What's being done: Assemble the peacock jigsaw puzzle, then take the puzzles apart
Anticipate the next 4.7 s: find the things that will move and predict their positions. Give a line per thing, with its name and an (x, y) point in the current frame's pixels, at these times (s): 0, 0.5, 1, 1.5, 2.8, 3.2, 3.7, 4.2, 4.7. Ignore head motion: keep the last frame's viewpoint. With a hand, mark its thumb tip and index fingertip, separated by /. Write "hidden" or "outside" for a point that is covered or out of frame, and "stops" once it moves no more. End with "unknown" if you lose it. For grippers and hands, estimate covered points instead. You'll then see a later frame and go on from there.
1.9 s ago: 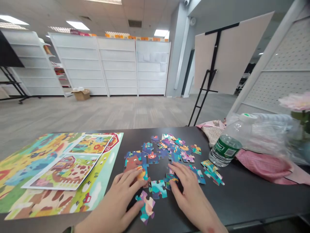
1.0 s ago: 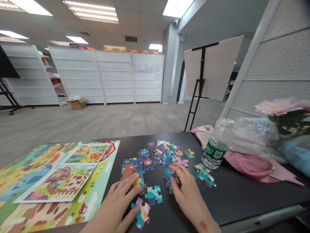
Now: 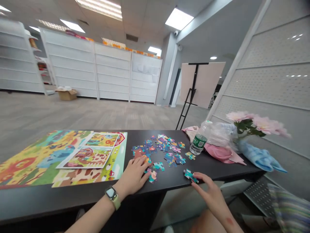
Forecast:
right hand: (195, 181)/(194, 175) (162, 141)/(164, 135) (169, 145)/(167, 141) (163, 146)/(164, 143) (160, 142)/(159, 137) (162, 145)/(162, 141) (165, 138)/(163, 137) (164, 141)/(162, 137) (167, 136)/(165, 137)

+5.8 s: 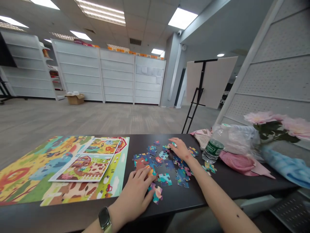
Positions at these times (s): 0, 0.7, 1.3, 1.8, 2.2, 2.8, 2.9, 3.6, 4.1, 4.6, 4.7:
pink and teal jigsaw piece: (157, 193) (157, 193) (157, 193) (157, 193) (157, 193) (157, 193) (157, 193) (157, 193) (157, 203) hidden hidden
red and teal corner jigsaw piece: hidden hidden (162, 151) (151, 163) (138, 174) (131, 181) (132, 182) (137, 177) hidden hidden hidden
left hand: (153, 190)/(158, 179) (154, 191)/(158, 180) (136, 167)/(143, 163) (141, 176)/(145, 160) (140, 181)/(142, 167) (134, 187)/(135, 178) (134, 187)/(135, 180) (139, 180)/(143, 175) (145, 188)/(152, 179) (151, 189)/(155, 182) (147, 184)/(152, 178)
right hand: (168, 145)/(166, 142) (171, 151)/(168, 146) (163, 154)/(161, 148) (152, 158)/(155, 158) (150, 161)/(150, 163) (153, 164)/(151, 163) (151, 170)/(149, 167) (160, 182)/(156, 178) (165, 211)/(160, 205) (189, 174)/(185, 173) (186, 169)/(184, 170)

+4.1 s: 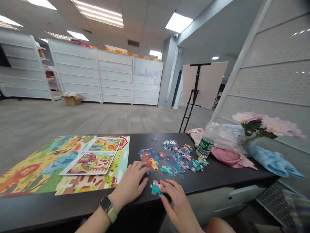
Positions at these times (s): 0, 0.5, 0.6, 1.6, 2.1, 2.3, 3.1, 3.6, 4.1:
jigsaw piece with small red animal: (162, 155) (162, 155) (162, 155) (162, 147) (139, 153) (137, 155) (136, 152) (138, 158) hidden
left hand: (146, 178)/(151, 171) (151, 179)/(154, 173) (148, 175)/(152, 169) (136, 172)/(137, 161) (133, 158)/(131, 155) (132, 153)/(130, 150) (139, 154)/(135, 150) (138, 158)/(140, 155) (139, 159)/(141, 160)
right hand: (164, 195)/(159, 191) (184, 165)/(181, 165) (181, 162)/(179, 163) (159, 151)/(158, 144) (140, 151)/(144, 150) (138, 155)/(141, 152) (141, 148)/(144, 151) (145, 145)/(146, 149) (154, 139)/(151, 138)

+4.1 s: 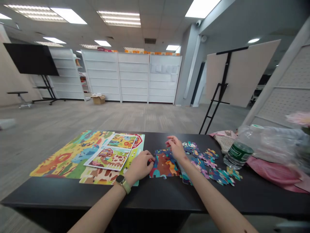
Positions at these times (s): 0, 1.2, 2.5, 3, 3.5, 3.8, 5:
purple jigsaw piece: (169, 143) (150, 152) hidden hidden hidden hidden hidden
left hand: (153, 160)/(155, 162) (151, 154)/(153, 150) unknown
right hand: (169, 140)/(167, 139) (152, 152)/(154, 154) unknown

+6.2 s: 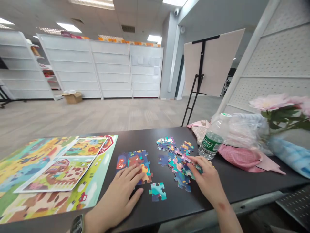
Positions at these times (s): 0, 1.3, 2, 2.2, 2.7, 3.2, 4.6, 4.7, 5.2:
turquoise jigsaw piece: (157, 192) (158, 193) (180, 169) hidden hidden hidden hidden hidden hidden
dark blue edge jigsaw piece: hidden (110, 180) (118, 180) (136, 189) (159, 172) (153, 177) (152, 182) stops
partly assembled bear puzzle section: (136, 163) (136, 163) (136, 163) (136, 163) (136, 178) (135, 184) (130, 191) stops
left hand: (139, 188)/(147, 175) (114, 180)/(120, 167) (120, 185)/(124, 171) (136, 193)/(139, 177) (134, 205)/(143, 186) (131, 218)/(143, 194) (146, 193)/(151, 179) stops
right hand: (190, 163)/(186, 158) (156, 200)/(152, 191) (172, 166)/(172, 162) (144, 186)/(144, 177) (161, 172)/(161, 165) (155, 175)/(153, 168) (183, 165)/(180, 162) (183, 165)/(180, 161) (175, 149)/(168, 145)

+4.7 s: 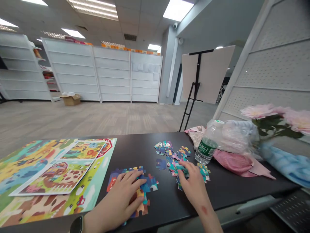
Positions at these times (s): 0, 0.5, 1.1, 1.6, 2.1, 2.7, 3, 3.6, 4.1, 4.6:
blue jigsaw piece with yellow spots: hidden (168, 151) (145, 166) (145, 170) stops
blue patterned jigsaw piece: hidden hidden hidden hidden hidden hidden (161, 151) (159, 149) (141, 151) (142, 152)
left hand: (143, 197)/(148, 183) (142, 197)/(147, 184) (141, 198)/(145, 183) (142, 199)/(145, 180) (140, 200)/(143, 183) (135, 177)/(137, 174) (137, 154)/(139, 151) (159, 154)/(157, 144) (135, 152)/(140, 149) (140, 155)/(141, 151)
right hand: (180, 170)/(177, 165) (173, 153)/(166, 150) (147, 166)/(148, 163) (148, 169)/(154, 169) (176, 163)/(172, 160) (169, 171)/(164, 170) (174, 173)/(168, 175) (180, 169)/(174, 168) (169, 172)/(167, 168) (170, 174)/(169, 160)

